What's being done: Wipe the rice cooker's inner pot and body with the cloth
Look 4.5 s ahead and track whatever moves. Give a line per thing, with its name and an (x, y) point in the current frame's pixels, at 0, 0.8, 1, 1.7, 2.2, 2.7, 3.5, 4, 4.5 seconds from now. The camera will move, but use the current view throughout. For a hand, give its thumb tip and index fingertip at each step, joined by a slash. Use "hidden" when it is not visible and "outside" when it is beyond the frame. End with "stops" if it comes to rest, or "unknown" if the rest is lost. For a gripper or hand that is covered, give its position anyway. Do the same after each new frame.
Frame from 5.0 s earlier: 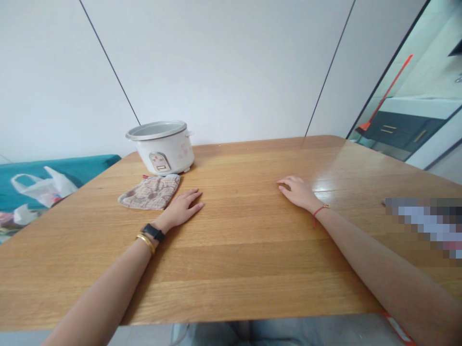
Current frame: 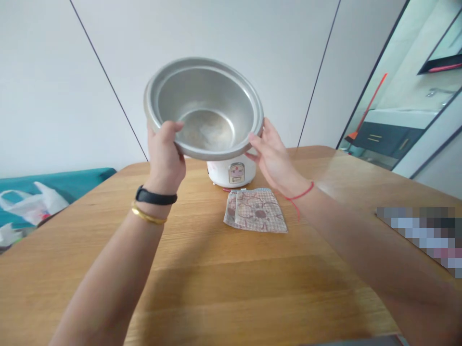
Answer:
metal inner pot: (204, 110) (221, 164) (223, 161) (227, 165) (230, 168) (242, 173) (232, 167) (241, 137) (214, 151)
checkered cloth: (255, 210) (226, 153) (232, 162) (216, 159) (229, 176) (217, 166) (271, 179) (285, 170) (300, 145)
right hand: (247, 136)/(247, 123) (232, 167)/(221, 156) (225, 173)/(222, 162) (197, 172)/(188, 159) (230, 184)/(221, 174) (207, 173)/(198, 155) (258, 171)/(266, 158) (270, 161)/(274, 159) (285, 141)/(287, 136)

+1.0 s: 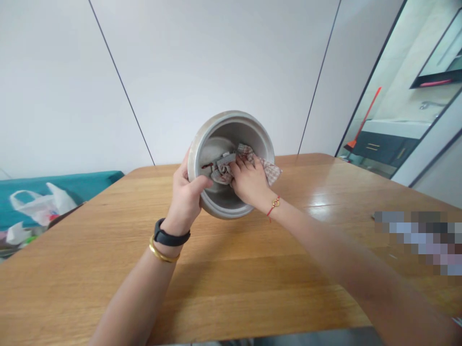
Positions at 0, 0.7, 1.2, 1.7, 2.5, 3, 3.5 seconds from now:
metal inner pot: (231, 164) (238, 169) (242, 171) (255, 176) (246, 170) (249, 143) (231, 155)
checkered cloth: (240, 165) (227, 163) (236, 178) (230, 168) (275, 181) (288, 173) (301, 151)
right hand: (233, 175)/(230, 165) (208, 174)/(200, 162) (237, 186)/(228, 177) (219, 175)/(211, 159) (263, 174)/(270, 163) (274, 165)/(278, 163) (288, 148)/(289, 143)

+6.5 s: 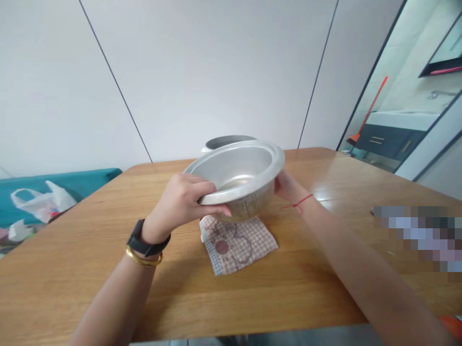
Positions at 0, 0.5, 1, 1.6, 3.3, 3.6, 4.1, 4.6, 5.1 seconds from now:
white rice cooker body: (225, 143) (225, 143) (225, 143) (225, 143) (223, 157) (220, 170) (221, 171) (224, 167) (221, 177)
metal inner pot: (237, 179) (284, 164) (306, 158) (303, 163) stops
checkered cloth: (237, 242) (237, 242) (237, 242) (237, 242) (248, 217) (249, 159) (215, 200) (203, 171) (197, 142)
left hand: (236, 214)/(211, 207) (225, 185)/(220, 174) (214, 176)/(211, 185) (216, 178)/(212, 186) (200, 154)/(196, 145) (200, 167)/(201, 148) (198, 169)/(200, 149) (207, 164)/(201, 147) (201, 170)/(200, 150)

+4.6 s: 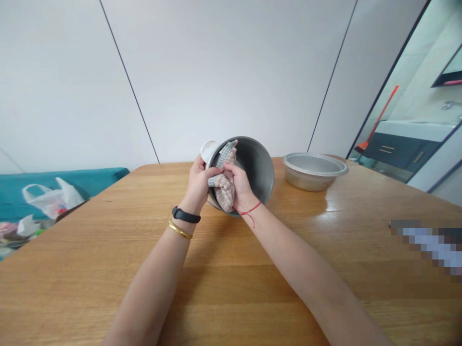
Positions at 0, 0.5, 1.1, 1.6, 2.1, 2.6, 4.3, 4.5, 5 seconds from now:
white rice cooker body: (241, 173) (237, 183) (238, 176) (226, 170) (228, 171) (222, 168) (242, 173) (236, 170) (242, 180)
checkered cloth: (224, 178) (218, 147) (264, 185) (281, 171) (261, 185) (253, 194) (245, 214) (264, 189) (259, 191)
left hand: (223, 169)/(217, 152) (216, 175)/(216, 155) (218, 175)/(216, 151) (204, 172)/(199, 153) (206, 172)/(201, 152) (199, 171)/(192, 161) (218, 177)/(215, 160) (212, 172)/(206, 161) (227, 168)/(217, 168)
right hand: (223, 161)/(218, 160) (228, 155)/(217, 137) (262, 176)/(266, 171) (279, 163)/(282, 160) (260, 176)/(263, 177) (251, 185)/(255, 183) (231, 205)/(233, 211) (265, 195)/(261, 183) unknown

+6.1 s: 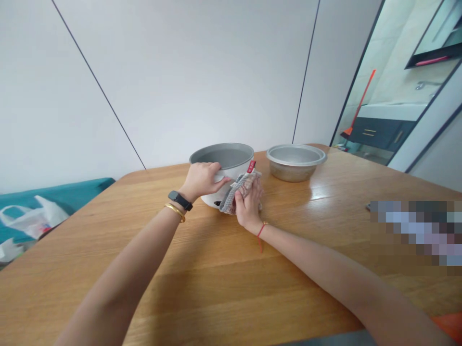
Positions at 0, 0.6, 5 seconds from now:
white rice cooker body: (222, 173) (208, 143) hidden
checkered cloth: (240, 190) (228, 170) (205, 210)
left hand: (230, 180)/(215, 178) (197, 160)/(186, 169) unknown
right hand: (238, 191)/(250, 174) (206, 187)/(208, 165) (192, 233)/(180, 215)

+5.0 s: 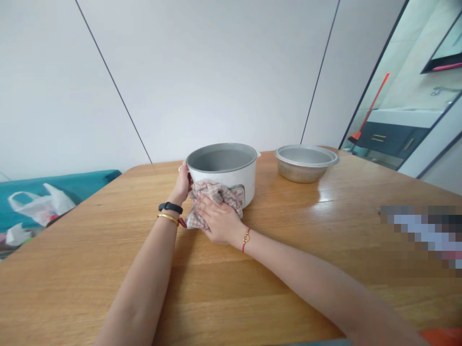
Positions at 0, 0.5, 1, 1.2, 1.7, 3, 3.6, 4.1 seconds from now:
white rice cooker body: hidden (224, 179) (224, 179) (224, 179) (224, 179) (224, 179) (226, 181) (281, 165)
metal inner pot: (306, 163) (306, 163) (306, 163) (305, 162) (296, 131) (222, 155) (228, 153) (284, 141)
checkered cloth: (214, 204) (234, 223) (255, 243) stops
right hand: (200, 226)/(188, 208) (219, 240)/(214, 221) (248, 221)/(243, 212) (289, 170)/(295, 163) (294, 141)/(300, 142) (231, 177)/(236, 163) (220, 182)/(222, 167) (282, 160)/(283, 149)

